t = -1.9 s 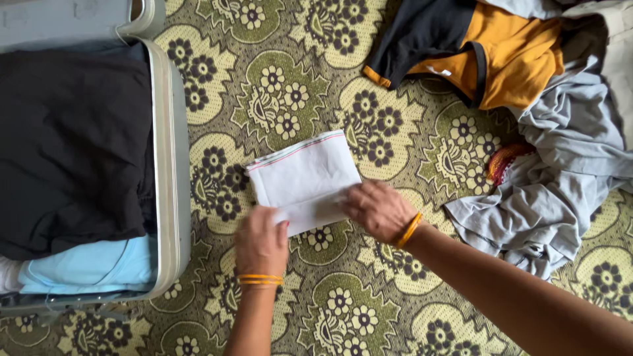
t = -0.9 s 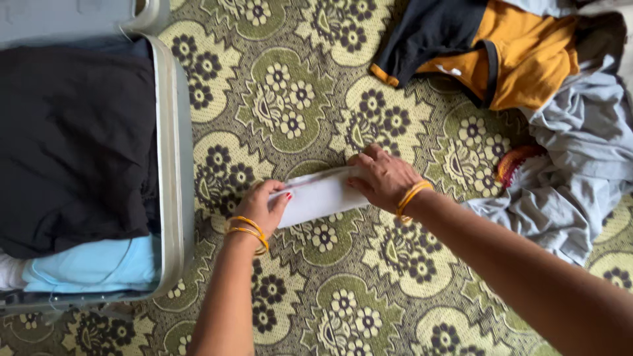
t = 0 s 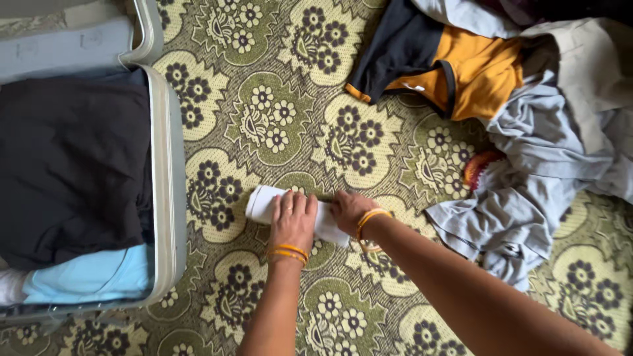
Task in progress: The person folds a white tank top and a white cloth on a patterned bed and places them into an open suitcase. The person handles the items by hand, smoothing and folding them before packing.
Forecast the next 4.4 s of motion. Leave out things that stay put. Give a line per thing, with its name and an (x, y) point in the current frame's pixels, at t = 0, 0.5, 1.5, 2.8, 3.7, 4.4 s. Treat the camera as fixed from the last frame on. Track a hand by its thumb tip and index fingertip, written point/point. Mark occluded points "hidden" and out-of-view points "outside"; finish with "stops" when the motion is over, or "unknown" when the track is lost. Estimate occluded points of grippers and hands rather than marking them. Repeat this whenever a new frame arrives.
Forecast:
small white cloth with thin striped edge: (300, 215) (322, 245) outside (80, 247) (51, 237) (51, 237)
left hand: (307, 219)/(312, 191) (333, 264)/(326, 243) outside outside outside (166, 317)/(146, 254)
right hand: (331, 205)/(337, 202) (341, 312)/(331, 272) outside (37, 277)/(43, 268) outside (279, 295)/(267, 252)

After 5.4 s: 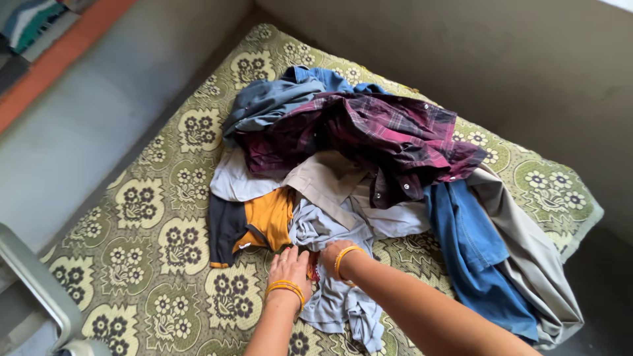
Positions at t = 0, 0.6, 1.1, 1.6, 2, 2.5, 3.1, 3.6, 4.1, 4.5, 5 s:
large white cloth with green, gold and red border: (398, 218) (399, 213) (354, 274) (225, 302) outside outside outside outside outside outside outside
left hand: (308, 282)/(304, 253) (321, 269)/(317, 249) (306, 244)/(308, 233) (121, 277)/(159, 259) outside outside/(210, 352) (160, 346)/(167, 352) outside/(164, 355) outside outside outside
right hand: (336, 268)/(331, 259) (376, 222)/(379, 223) (289, 263)/(286, 257) (257, 238)/(249, 214) (235, 285)/(256, 268) (154, 301)/(176, 288) outside/(230, 320) outside (252, 272)/(235, 266) (245, 289)/(248, 257) outside/(176, 352)

